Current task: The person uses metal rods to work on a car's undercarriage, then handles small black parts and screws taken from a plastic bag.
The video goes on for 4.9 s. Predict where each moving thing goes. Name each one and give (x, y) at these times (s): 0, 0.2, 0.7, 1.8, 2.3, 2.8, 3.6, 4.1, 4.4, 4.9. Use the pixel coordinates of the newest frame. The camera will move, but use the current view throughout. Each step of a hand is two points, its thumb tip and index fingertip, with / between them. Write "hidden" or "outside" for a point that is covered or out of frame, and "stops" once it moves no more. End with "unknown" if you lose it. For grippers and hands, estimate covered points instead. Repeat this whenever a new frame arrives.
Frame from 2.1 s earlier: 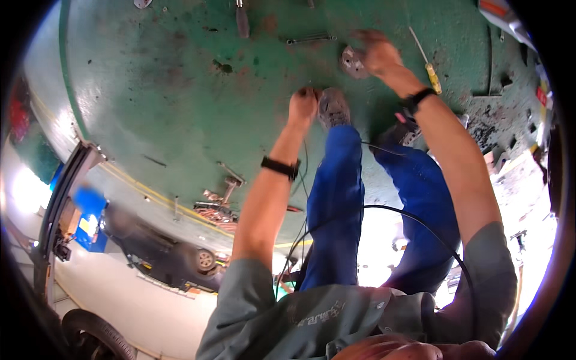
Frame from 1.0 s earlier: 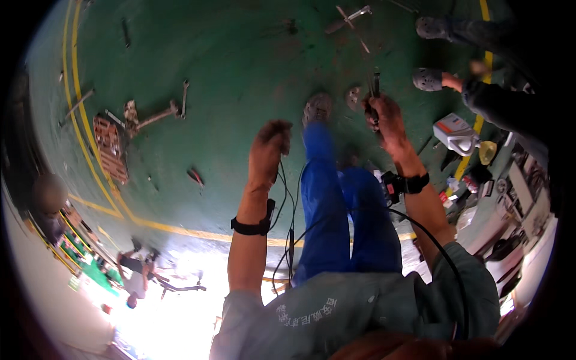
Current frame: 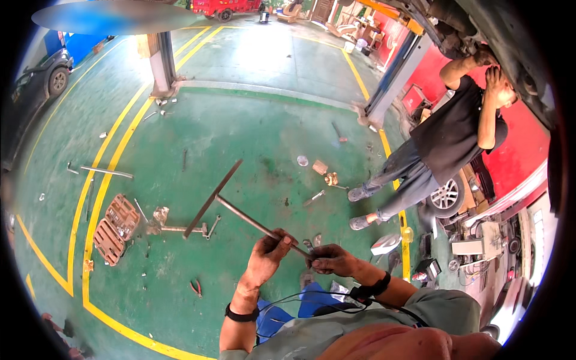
metal T-handle socket wrench: (252, 221) (256, 203) (269, 168) (275, 120) (312, 91) (309, 108) (303, 96) (321, 44) (347, 43) (297, 153)
metal ring spanner: hidden hidden hidden (260, 132) (288, 85) (285, 56) outside hidden hidden hidden
left hand: (289, 239)/(293, 243) (290, 223)/(293, 228) (287, 184)/(284, 172) (259, 135)/(263, 135) (286, 89)/(289, 91) (290, 52)/(296, 65) outside outside outside outside
right hand: (313, 263)/(309, 267) (308, 253)/(304, 256) (295, 201)/(298, 203) (267, 153)/(266, 155) (300, 107)/(291, 111) (305, 111)/(295, 110) (280, 77)/(281, 79) (313, 21)/(320, 22) (340, 11)/(342, 10) (313, 133)/(312, 130)

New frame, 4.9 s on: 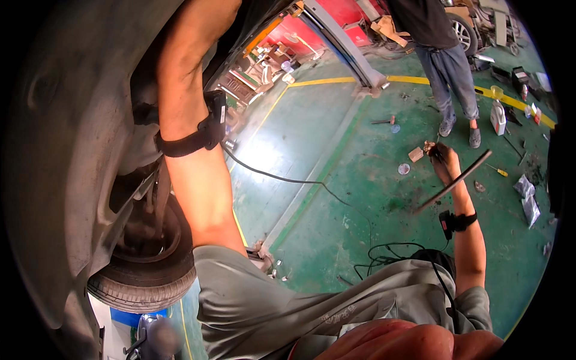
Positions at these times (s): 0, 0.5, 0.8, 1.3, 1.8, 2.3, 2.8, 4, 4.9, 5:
metal T-handle socket wrench: (448, 180) (442, 187) (438, 184) (437, 186) (470, 168) (430, 87) (408, 66) (400, 64) (386, 48) (387, 48)
right hand: (435, 155)/(433, 154) (442, 191)/(444, 189) (442, 190)/(441, 185) (434, 190)/(435, 190) (463, 163)/(462, 163) (468, 156)/(458, 139) (442, 128)/(433, 109) (415, 107)/(423, 93) (423, 90)/(413, 101) (424, 91)/(414, 103)

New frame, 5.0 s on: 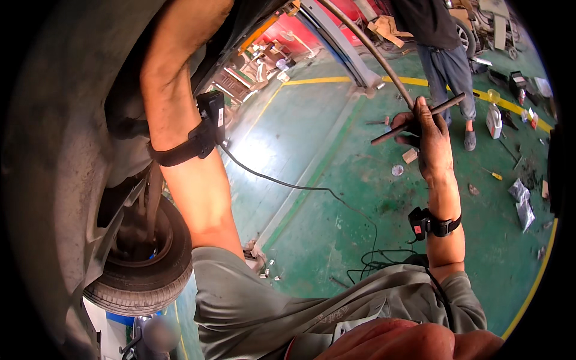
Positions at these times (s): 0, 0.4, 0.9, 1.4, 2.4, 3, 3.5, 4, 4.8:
metal T-handle socket wrench: (378, 56) (391, 63) (388, 62) (366, 58) (367, 63) (370, 51) (393, 68) (381, 55) (387, 55)
left hand: outside outside outside (182, 13)/outside (188, 18)/outside (186, 14)/outside (199, 5)/outside outside outside
right hand: (415, 101)/(405, 113) (443, 126)/(436, 101) (438, 118)/(408, 128) (434, 141)/(433, 104) (439, 130)/(417, 134) (442, 129)/(443, 104) (442, 126)/(424, 126) (445, 131)/(434, 110) (453, 128)/(441, 108)

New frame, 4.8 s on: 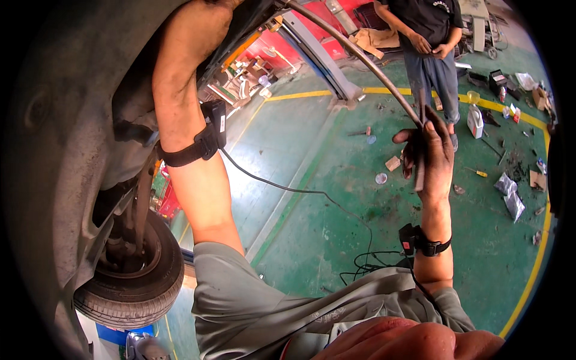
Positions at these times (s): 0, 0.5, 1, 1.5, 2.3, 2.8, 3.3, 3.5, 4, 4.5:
metal T-handle socket wrench: (367, 61) (357, 65) (358, 69) (344, 72) (341, 72) (341, 66) (351, 80) (344, 81) (327, 74) (284, 14)
left hand: (235, 7)/(222, 4) outside outside outside/(221, 5) outside outside outside (204, 6)/outside (215, 5)/outside (219, 4)/outside
right hand: (432, 122)/(420, 107) (414, 130)/(392, 128) (404, 115)/(391, 132) (380, 115)/(378, 133) (371, 91)/(366, 83) (344, 76)/(344, 63) (329, 69)/(330, 55) (335, 61)/(330, 31) (298, 43)/(315, 16) (295, 29)/(305, 33)

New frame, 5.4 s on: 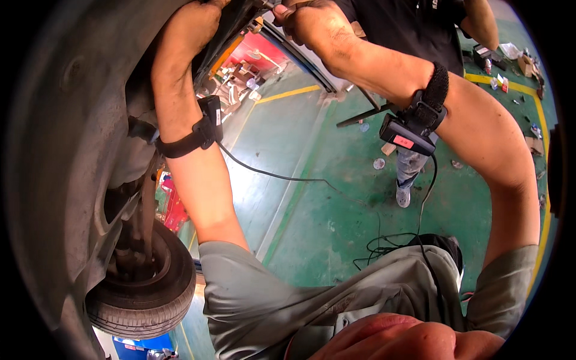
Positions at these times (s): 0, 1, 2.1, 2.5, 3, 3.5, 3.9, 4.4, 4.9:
metal T-handle socket wrench: (337, 63) (334, 54) (335, 55) (329, 56) (333, 55) (316, 63) (333, 54) stops
left hand: (220, 7)/(209, 3) outside (214, 7)/outside (216, 7)/outside outside outside (211, 8)/outside (215, 8)/outside (216, 9)/(209, 11)
right hand: (280, 16)/outside outside/(276, 5) outside/(269, 5) outside/(258, 3) outside outside outside outside/(268, 5) outside

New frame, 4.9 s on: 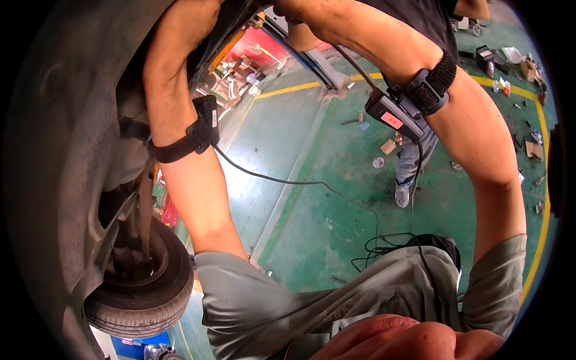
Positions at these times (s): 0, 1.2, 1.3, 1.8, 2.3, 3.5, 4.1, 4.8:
metal T-handle socket wrench: (339, 49) (350, 61) (310, 84) (345, 64) (337, 48) (334, 53) (318, 64) (389, 138)
left hand: (214, 3)/(207, 4) outside (199, 8)/outside outside/(210, 2) outside outside outside (204, 1)/(203, 5)
right hand: outside outside outside outside outside outside outside (345, 58)/(350, 76)

